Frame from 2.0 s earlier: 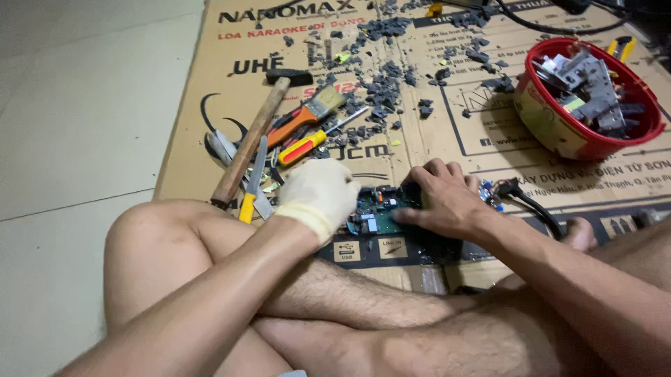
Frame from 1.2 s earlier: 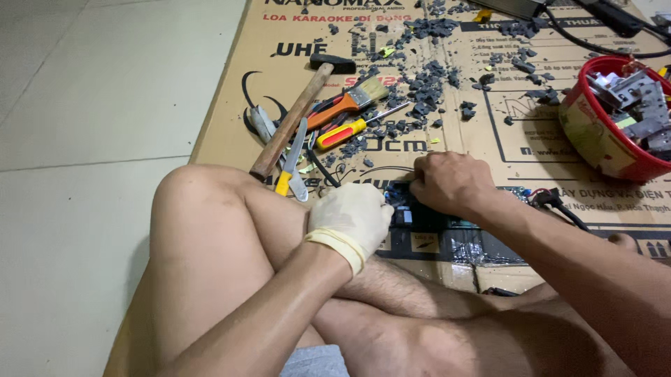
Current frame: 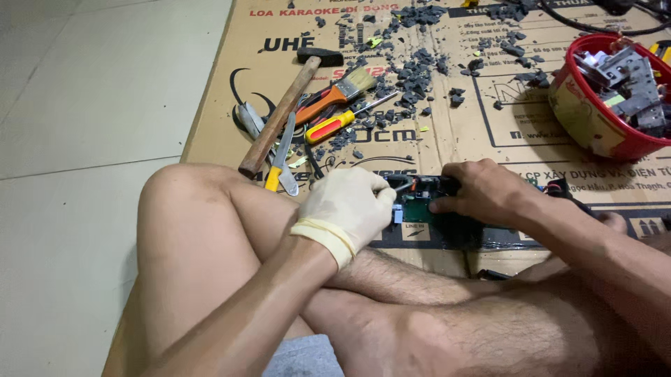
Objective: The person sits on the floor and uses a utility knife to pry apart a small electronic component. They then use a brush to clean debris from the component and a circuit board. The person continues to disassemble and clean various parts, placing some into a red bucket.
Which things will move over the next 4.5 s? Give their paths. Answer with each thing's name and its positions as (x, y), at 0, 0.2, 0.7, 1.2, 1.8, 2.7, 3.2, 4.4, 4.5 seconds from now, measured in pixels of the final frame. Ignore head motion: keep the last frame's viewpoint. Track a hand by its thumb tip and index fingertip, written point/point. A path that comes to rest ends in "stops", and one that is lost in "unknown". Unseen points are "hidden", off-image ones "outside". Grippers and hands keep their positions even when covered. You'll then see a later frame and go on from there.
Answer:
green circuit board with black cables: (451, 201) (452, 203) (450, 199) (448, 199) (448, 198) (444, 202) (436, 199) stops
small metal pliers: (398, 183) (404, 182) (408, 185) (406, 184) (411, 182) (396, 185) (374, 196) (376, 189) (382, 191)
left hand: (386, 190)/(391, 204) (388, 183)/(393, 205) (398, 190)/(398, 199) (391, 178)/(389, 188) (396, 185)/(388, 189) (385, 192)/(383, 205) (358, 181)/(357, 191) (366, 192)/(357, 209) (373, 196)/(364, 209)
right hand: (432, 209)/(448, 187) (431, 206)/(447, 184) (430, 206)/(445, 185) (429, 204)/(444, 186) (428, 205)/(442, 186) (424, 210)/(434, 183) (410, 219)/(418, 174) (454, 223)/(453, 161) (458, 222)/(458, 173)

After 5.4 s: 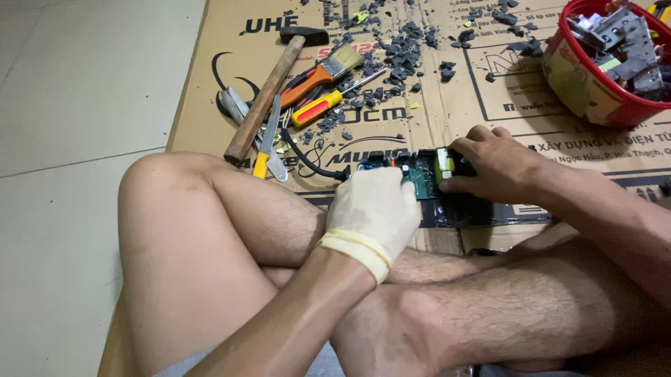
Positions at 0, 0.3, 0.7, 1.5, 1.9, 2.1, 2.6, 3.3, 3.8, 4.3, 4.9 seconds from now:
green circuit board with black cables: (434, 175) (431, 179) (432, 176) (429, 178) (427, 180) (425, 179) stops
small metal pliers: hidden hidden (415, 163) (409, 161) (406, 159) (404, 159) (399, 162) (392, 165) (397, 165) (396, 177) (398, 176)
left hand: (408, 184)/(403, 191) (410, 165)/(405, 176) (405, 158)/(401, 172) (397, 162)/(393, 169) (410, 172)/(399, 186) (394, 161)/(397, 170) (443, 139)/(439, 142) (351, 166)/(353, 167) (379, 169)/(379, 177) (388, 186)/(400, 174) (391, 193)/(396, 193)
right hand: (441, 187)/(453, 149) (443, 196)/(448, 159) (433, 177)/(446, 157) (427, 183)/(446, 158) (419, 202)/(437, 159) (415, 199)/(440, 162) (419, 198)/(438, 161) (411, 198)/(438, 163) stops

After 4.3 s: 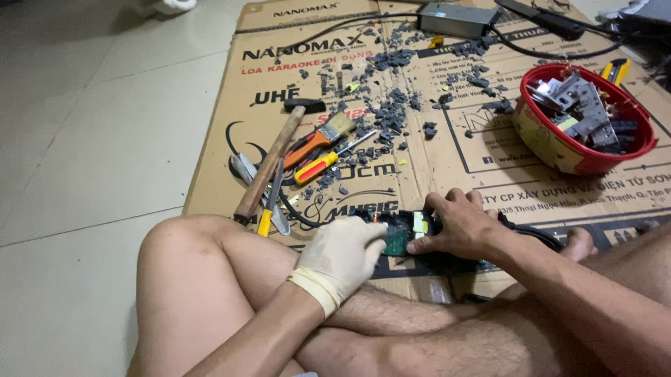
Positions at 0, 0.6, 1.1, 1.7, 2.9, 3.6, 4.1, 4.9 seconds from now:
small metal pliers: (386, 232) (387, 231) (389, 231) (388, 230) hidden (370, 226) (371, 214) (373, 214)
left hand: (379, 242)/(390, 229) (381, 249)/(386, 248) (380, 246)/(386, 237) (382, 236)/(387, 240) (428, 245)/(417, 238) (369, 216)/(352, 202) (363, 206)/(359, 203) (360, 202)/(357, 201)
right hand: (407, 251)/(427, 215) (405, 250)/(428, 215) (406, 251)/(427, 216) (408, 249)/(429, 213) (429, 239)/(428, 210) (395, 260)/(411, 213) (390, 266)/(417, 218) (392, 264)/(415, 219)

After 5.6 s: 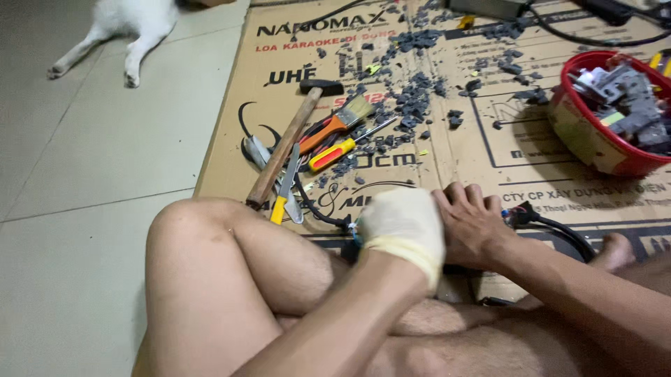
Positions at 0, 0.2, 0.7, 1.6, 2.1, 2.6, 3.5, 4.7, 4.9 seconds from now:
green circuit board with black cables: (432, 221) (427, 225) (429, 222) (427, 228) (423, 230) (426, 229) (375, 219) (363, 223) (384, 223)
small metal pliers: hidden hidden hidden (386, 214) (397, 228) (383, 208) hidden hidden hidden
left hand: (415, 215)/(418, 219) (388, 227)/(390, 227) (414, 210)/(404, 215) (368, 211)/(359, 215) (390, 218)/(378, 225) (378, 196)/(367, 198) (464, 203)/(463, 204) (431, 208)/(426, 205) (453, 231)/(443, 220)
right hand: (425, 254)/(441, 212) (412, 255)/(437, 210) (408, 258)/(434, 210) (407, 260)/(435, 207) (410, 264)/(433, 211) (407, 261)/(438, 209) (423, 242)/(435, 217) (424, 252)/(441, 211) (431, 247)/(440, 213)

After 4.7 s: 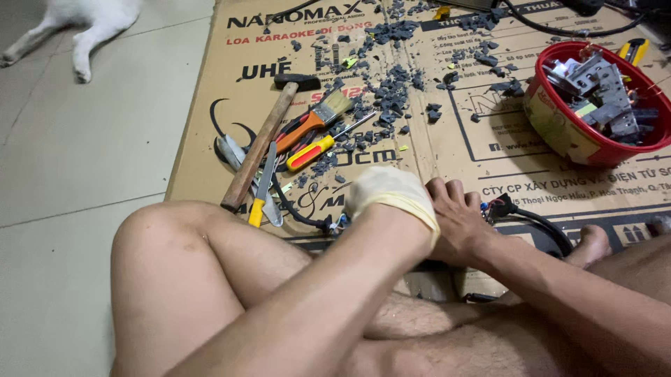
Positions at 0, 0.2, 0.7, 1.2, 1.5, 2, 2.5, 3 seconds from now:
green circuit board with black cables: (343, 222) (363, 221) (404, 218) (406, 211) (405, 216) (407, 219) (405, 226) (406, 229)
small metal pliers: hidden hidden (365, 225) (370, 221) (373, 218) (371, 196) (364, 208) (363, 201)
left hand: (409, 205)/(404, 202) (433, 226)/(422, 216) (380, 243)/(364, 236) (391, 247)/(372, 233) (404, 248)/(382, 231) (367, 220)/(371, 217) (351, 213)/(356, 217) (351, 211)/(361, 212)
right hand: (404, 249)/(420, 207) (411, 243)/(419, 208) (399, 244)/(421, 206) (406, 243)/(419, 203) (406, 239)/(420, 203) (384, 246)/(412, 203) (375, 210)/(379, 200) (377, 208)/(380, 204)

